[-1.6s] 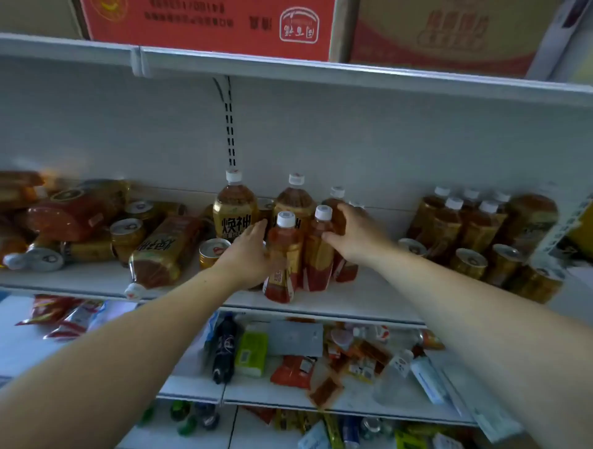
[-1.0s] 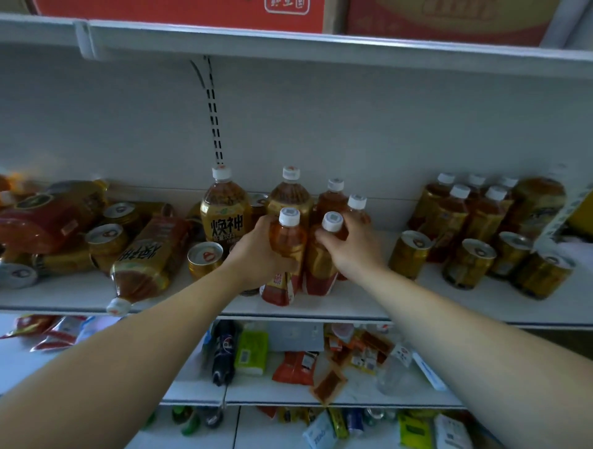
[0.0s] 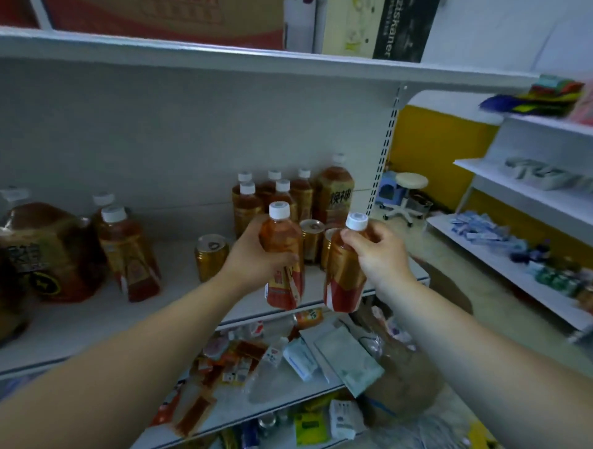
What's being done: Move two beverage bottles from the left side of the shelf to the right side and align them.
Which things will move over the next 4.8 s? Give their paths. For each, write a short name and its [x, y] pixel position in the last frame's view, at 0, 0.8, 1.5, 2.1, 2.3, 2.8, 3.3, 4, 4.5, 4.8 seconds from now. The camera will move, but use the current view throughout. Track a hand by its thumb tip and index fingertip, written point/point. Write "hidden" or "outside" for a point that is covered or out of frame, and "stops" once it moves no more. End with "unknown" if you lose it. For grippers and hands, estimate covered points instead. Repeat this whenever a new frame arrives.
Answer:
small amber drink bottle: [282, 256] [313, 253] [312, 248] stops
small amber drink bottle: [347, 264] [370, 249] [372, 242] [368, 243] [368, 243] [368, 243] [368, 243] hidden hidden hidden
short gold can: [212, 257] [212, 257] [212, 257] [212, 257] [194, 251] [193, 269] [18, 314] outside outside outside
short gold can: [270, 252] [270, 252] [270, 252] [270, 252] [260, 261] [248, 271] [146, 277] [1, 329] [41, 309] [38, 309]
left hand: [296, 256]/[278, 218] [325, 255]/[305, 218] [305, 253]/[282, 221] [220, 258]/[198, 221] [225, 261]/[207, 233] [213, 276]/[195, 257] [77, 300]/[39, 277] outside outside outside
right hand: [340, 229]/[346, 224] [366, 220]/[368, 217] [358, 218]/[380, 194] [234, 242]/[250, 205] [245, 254]/[263, 218] [233, 275]/[249, 238] [118, 288]/[139, 248] outside/[1, 303] [3, 319]/[50, 278] outside/[57, 266]

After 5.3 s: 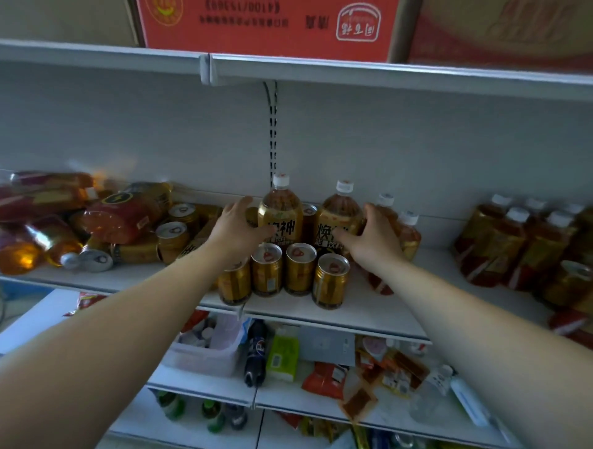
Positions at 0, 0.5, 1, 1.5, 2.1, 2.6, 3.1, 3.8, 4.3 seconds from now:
large energy drink bottle: [280, 215] [282, 214] [279, 187] [271, 178] [572, 292] outside outside outside outside
large energy drink bottle: [339, 220] [336, 221] [347, 191] [361, 185] outside hidden outside outside outside
left hand: [274, 226]/[248, 194] [288, 231]/[272, 190] [284, 194]/[274, 154] [284, 186]/[257, 124] outside/[589, 195] outside outside outside outside
right hand: [332, 226]/[360, 201] [317, 222]/[342, 188] [330, 182]/[353, 144] [338, 173]/[372, 116] outside unknown

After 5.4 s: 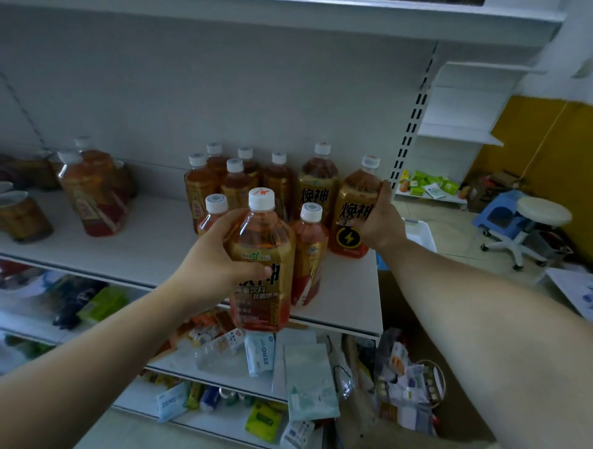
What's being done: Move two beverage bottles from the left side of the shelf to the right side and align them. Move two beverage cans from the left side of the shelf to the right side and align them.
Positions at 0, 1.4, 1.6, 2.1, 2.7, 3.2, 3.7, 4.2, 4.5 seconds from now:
small amber drink bottle: [213, 219] [213, 219] [213, 219] [213, 219] [213, 219] [213, 219] [225, 242] [181, 236] [170, 226]
small amber drink bottle: [309, 253] [309, 253] [309, 253] [309, 253] [309, 253] [309, 253] [277, 263] [185, 263] [164, 232]
large energy drink bottle: [261, 263] [305, 278] [337, 280] [357, 255] [355, 221] [358, 219] [364, 220] stops
large energy drink bottle: [357, 208] [361, 178] stops
left hand: [268, 274]/[256, 212] [306, 303]/[287, 227] [346, 304]/[330, 235] [310, 261]/[276, 210] [299, 261]/[285, 219] [288, 264]/[272, 218] [241, 249]/[209, 208] [190, 242]/[163, 207] [174, 233]/[154, 194]
right hand: [349, 220]/[386, 179] [297, 312]/[322, 246] [322, 325]/[356, 258] [345, 283]/[381, 238] [348, 241]/[375, 203] [346, 228]/[381, 201] [281, 261]/[313, 225] [208, 267]/[230, 226] [183, 237]/[216, 207]

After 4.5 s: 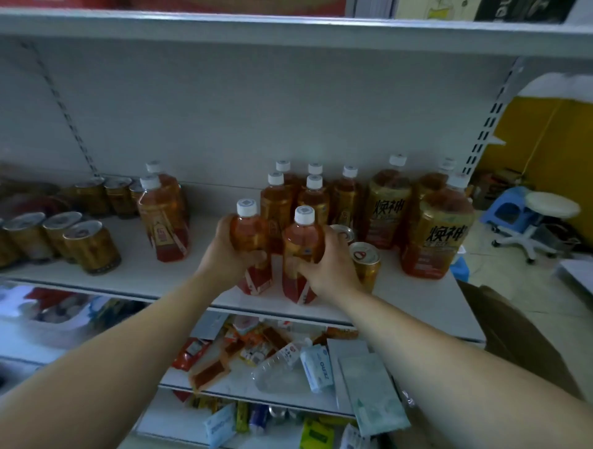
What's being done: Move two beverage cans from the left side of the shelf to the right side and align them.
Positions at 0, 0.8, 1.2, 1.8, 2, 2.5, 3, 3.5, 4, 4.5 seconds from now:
small amber drink bottle: [250, 246] [258, 232] stops
short gold can: [341, 235] [341, 235] [339, 249] [344, 256] [353, 265] [314, 252] outside outside [44, 252] [66, 248]
short gold can: [364, 266] [358, 269] [377, 278] [408, 290] [410, 291] [394, 252] [61, 278] [24, 250] [56, 261] [69, 250]
short gold can: hidden hidden hidden hidden hidden [30, 227] [30, 227] [30, 227] [30, 227] [41, 220]
left hand: [264, 253]/[238, 216] [287, 245]/[255, 202] [356, 267]/[339, 227] [361, 268]/[350, 247] [365, 269]/[354, 254] [333, 252]/[312, 216] outside outside [34, 252]/[29, 222] [56, 245]/[69, 212]
right hand: [284, 258]/[306, 225] [344, 261]/[376, 224] [360, 277]/[384, 250] [387, 289]/[404, 267] [387, 292]/[408, 264] [367, 249]/[382, 213] [54, 269]/[87, 232] [14, 250]/[46, 218] [44, 264]/[77, 236] [60, 254]/[98, 224]

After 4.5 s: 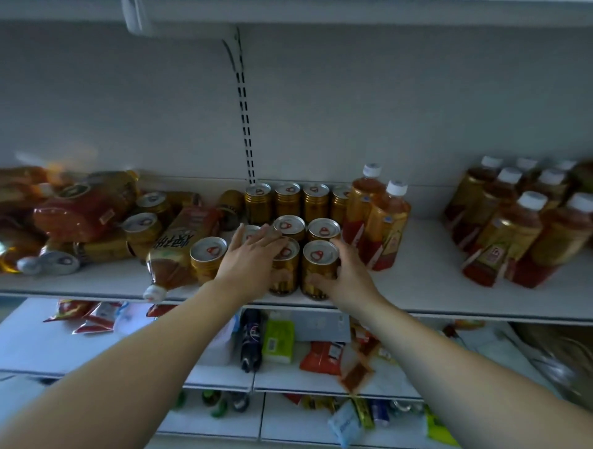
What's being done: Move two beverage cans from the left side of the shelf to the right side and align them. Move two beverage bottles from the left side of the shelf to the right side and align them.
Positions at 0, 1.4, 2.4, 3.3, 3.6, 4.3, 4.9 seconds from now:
short gold can: [209, 259] [257, 259] [258, 247] [250, 237] stops
short gold can: [324, 233] [321, 217] stops
short gold can: [284, 266] [287, 239] stops
short gold can: [320, 268] [319, 252] [323, 243] stops
small amber drink bottle: [362, 204] [362, 204] [362, 204] [366, 206] [395, 215] [566, 280] [557, 268]
small amber drink bottle: [385, 226] [385, 226] [385, 226] [424, 235] [472, 248] outside outside
short gold can: [248, 236] [254, 218] [259, 207] stops
left hand: [286, 264]/[287, 226] [260, 260]/[263, 214] [293, 236]/[291, 200] [384, 209]/[364, 186] [410, 217]/[391, 187] outside/[563, 238] [584, 272]/[547, 232]
right hand: [306, 273]/[324, 237] [299, 243]/[302, 216] [324, 225]/[337, 194] [411, 237]/[430, 208] [464, 247]/[485, 222] outside outside

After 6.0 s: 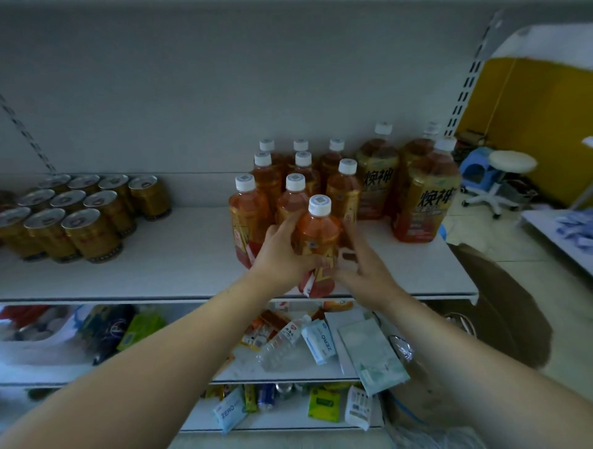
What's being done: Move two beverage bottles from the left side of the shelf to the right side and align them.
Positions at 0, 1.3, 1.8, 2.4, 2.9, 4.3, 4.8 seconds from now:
small amber drink bottle: [249, 220] [265, 221] [264, 211] [266, 210] [268, 208] [251, 222] hidden
small amber drink bottle: [318, 246] [343, 211] [342, 211] [350, 209] [345, 206] [323, 235] hidden
left hand: [324, 256]/[302, 205] [282, 239]/[249, 214] [281, 230]/[256, 205] [294, 231]/[253, 207] [302, 240]/[253, 204] [157, 245]/[147, 194] outside
right hand: [319, 261]/[335, 213] [331, 236]/[354, 205] [330, 234]/[354, 206] [338, 234]/[359, 211] [315, 240]/[363, 206] [206, 164]/[236, 128] outside

